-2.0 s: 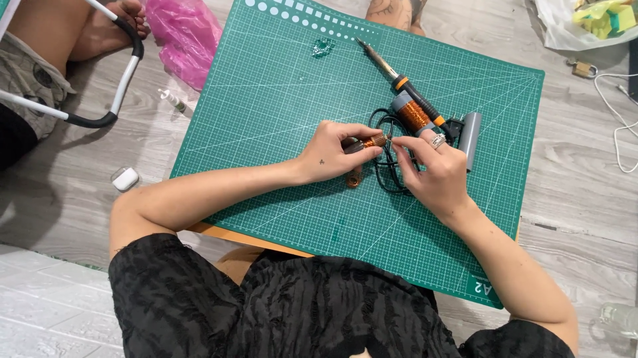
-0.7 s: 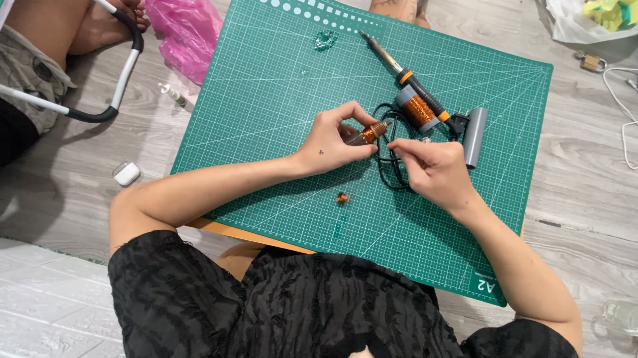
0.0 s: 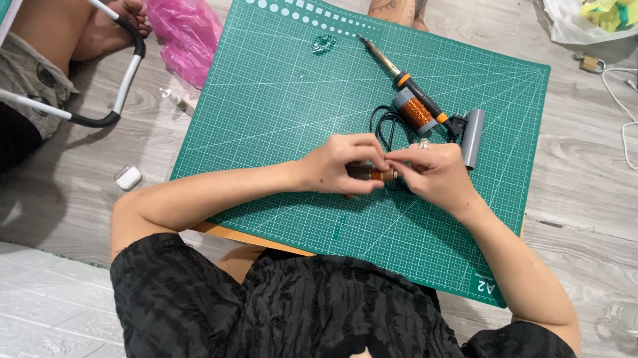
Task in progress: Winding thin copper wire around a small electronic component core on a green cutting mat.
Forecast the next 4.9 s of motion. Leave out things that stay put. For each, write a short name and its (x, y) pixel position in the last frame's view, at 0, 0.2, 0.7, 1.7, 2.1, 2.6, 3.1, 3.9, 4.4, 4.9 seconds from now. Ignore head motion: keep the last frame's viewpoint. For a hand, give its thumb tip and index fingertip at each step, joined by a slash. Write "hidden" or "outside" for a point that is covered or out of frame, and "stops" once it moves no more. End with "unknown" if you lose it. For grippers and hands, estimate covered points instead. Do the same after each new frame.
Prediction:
brown cylindrical core with copper winding: (375, 174) (374, 179) (373, 170) (376, 151) (366, 136) (371, 149) (380, 170) (374, 161) (365, 131) (371, 145)
small copper wire coil: (349, 196) hidden hidden hidden hidden hidden hidden (362, 120) (365, 119) (367, 118)
left hand: (382, 182)/(381, 170) (381, 188)/(381, 172) (379, 173)/(375, 162) (380, 157)/(383, 142) (373, 144)/(379, 127) (367, 149)/(384, 133) (379, 173)/(395, 160) (382, 173)/(383, 147) (377, 144)/(375, 123) (380, 152)/(378, 133)
right hand: (392, 157)/(386, 156) (392, 153)/(390, 157) (390, 155)/(393, 160) (394, 152)/(389, 154) (406, 150)/(382, 144) (408, 153)/(390, 151) (400, 156)/(394, 151) (393, 147)/(394, 145) (403, 147)/(404, 149) (393, 151)/(398, 145)

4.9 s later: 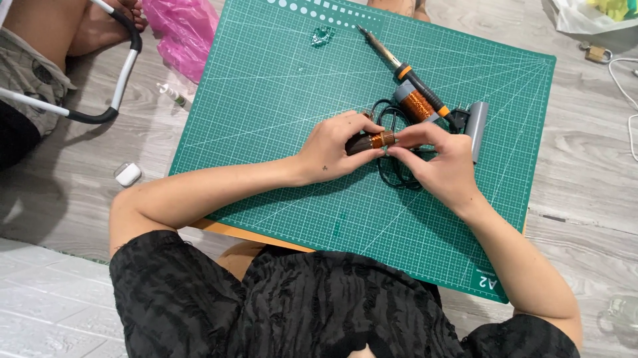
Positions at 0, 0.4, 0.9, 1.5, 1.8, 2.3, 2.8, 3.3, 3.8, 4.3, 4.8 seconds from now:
brown cylindrical core with copper winding: (372, 142) (369, 135) (365, 129) (367, 134) (367, 135) (363, 123) (374, 163) (376, 174) (379, 157) (375, 133) (373, 135)
left hand: (381, 150)/(379, 130) (378, 143)/(375, 125) (375, 136)/(373, 120) (378, 140)/(374, 123) (379, 142)/(375, 125) (373, 129)/(372, 114) (382, 171)/(386, 157) (373, 180)/(379, 161) (381, 165)/(381, 144) (378, 141)/(382, 125) (372, 136)/(384, 123)
right hand: (394, 148)/(399, 142) (438, 121)/(419, 123) (437, 146)/(417, 110) (396, 136)/(397, 129) (397, 136)/(390, 137) (390, 153)/(377, 157) (394, 152)/(385, 156) (387, 140)/(388, 141) (391, 143)/(392, 144) (404, 144)/(391, 146) (396, 145)/(383, 144)

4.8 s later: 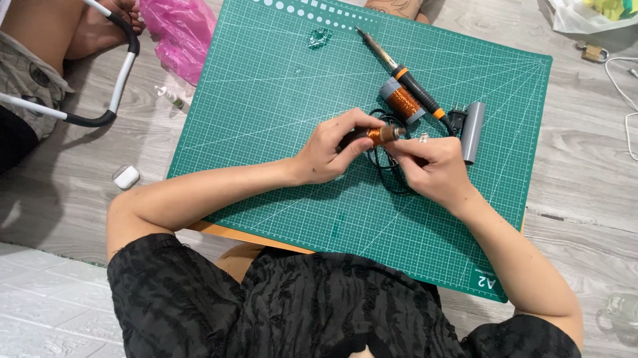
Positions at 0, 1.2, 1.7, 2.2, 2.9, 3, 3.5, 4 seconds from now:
brown cylindrical core with copper winding: (372, 136) (378, 154) (378, 169) (376, 143) (381, 163) (381, 162) (378, 161) (378, 139)
left hand: (371, 138)/(383, 124) (374, 158)/(387, 145) (382, 177)/(382, 161) (377, 151)/(384, 133) (378, 165)/(388, 155) (378, 166)/(388, 155) (381, 168)/(384, 154) (379, 144)/(382, 130)
right hand: (395, 147)/(382, 146) (401, 159)/(389, 160) (392, 151)/(391, 155) (393, 155)/(382, 150) (398, 152)/(389, 153) (395, 147)/(391, 149) (384, 152)/(390, 155) (392, 148)/(389, 150)

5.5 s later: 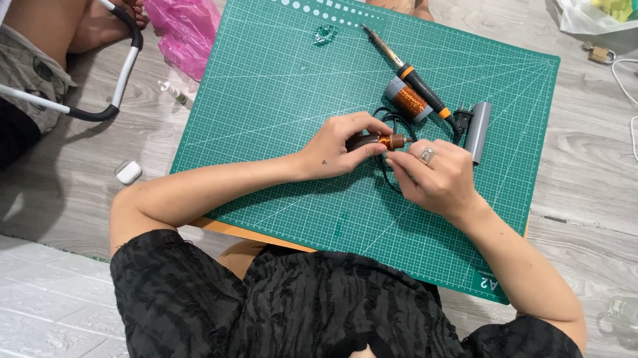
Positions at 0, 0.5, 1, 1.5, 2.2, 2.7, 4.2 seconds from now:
brown cylindrical core with copper winding: (381, 142) (381, 134) (373, 125) (373, 129) (378, 176) (379, 146) (379, 131)
left hand: (385, 145)/(391, 132) (382, 133)/(389, 123) (379, 130)/(386, 123) (375, 124)/(387, 131) (383, 184)/(379, 160) (386, 165)/(384, 138) (383, 136)/(385, 127)
right hand: (393, 153)/(397, 157) (392, 153)/(393, 159) (404, 149)/(389, 150) (405, 144)/(390, 147) (393, 150)/(393, 155) (392, 154)/(393, 155) (386, 184)/(379, 183)

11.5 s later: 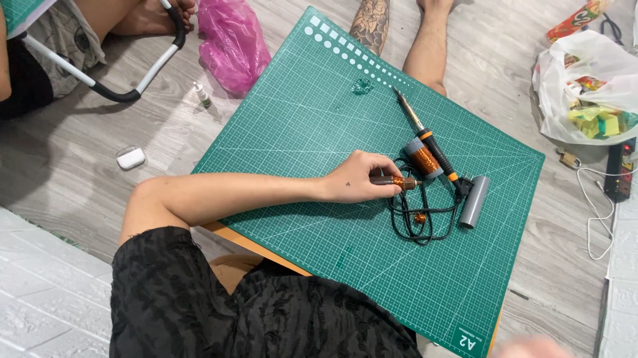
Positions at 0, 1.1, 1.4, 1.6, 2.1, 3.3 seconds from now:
brown cylindrical core with copper winding: (395, 182) (403, 172) (405, 181) (406, 194) (399, 205) (403, 174)
left hand: (395, 187)/(398, 179) (406, 179)/(407, 170) (407, 188)/(412, 178) (410, 200)/(414, 187) (399, 208)/(412, 196) (407, 184)/(416, 168)

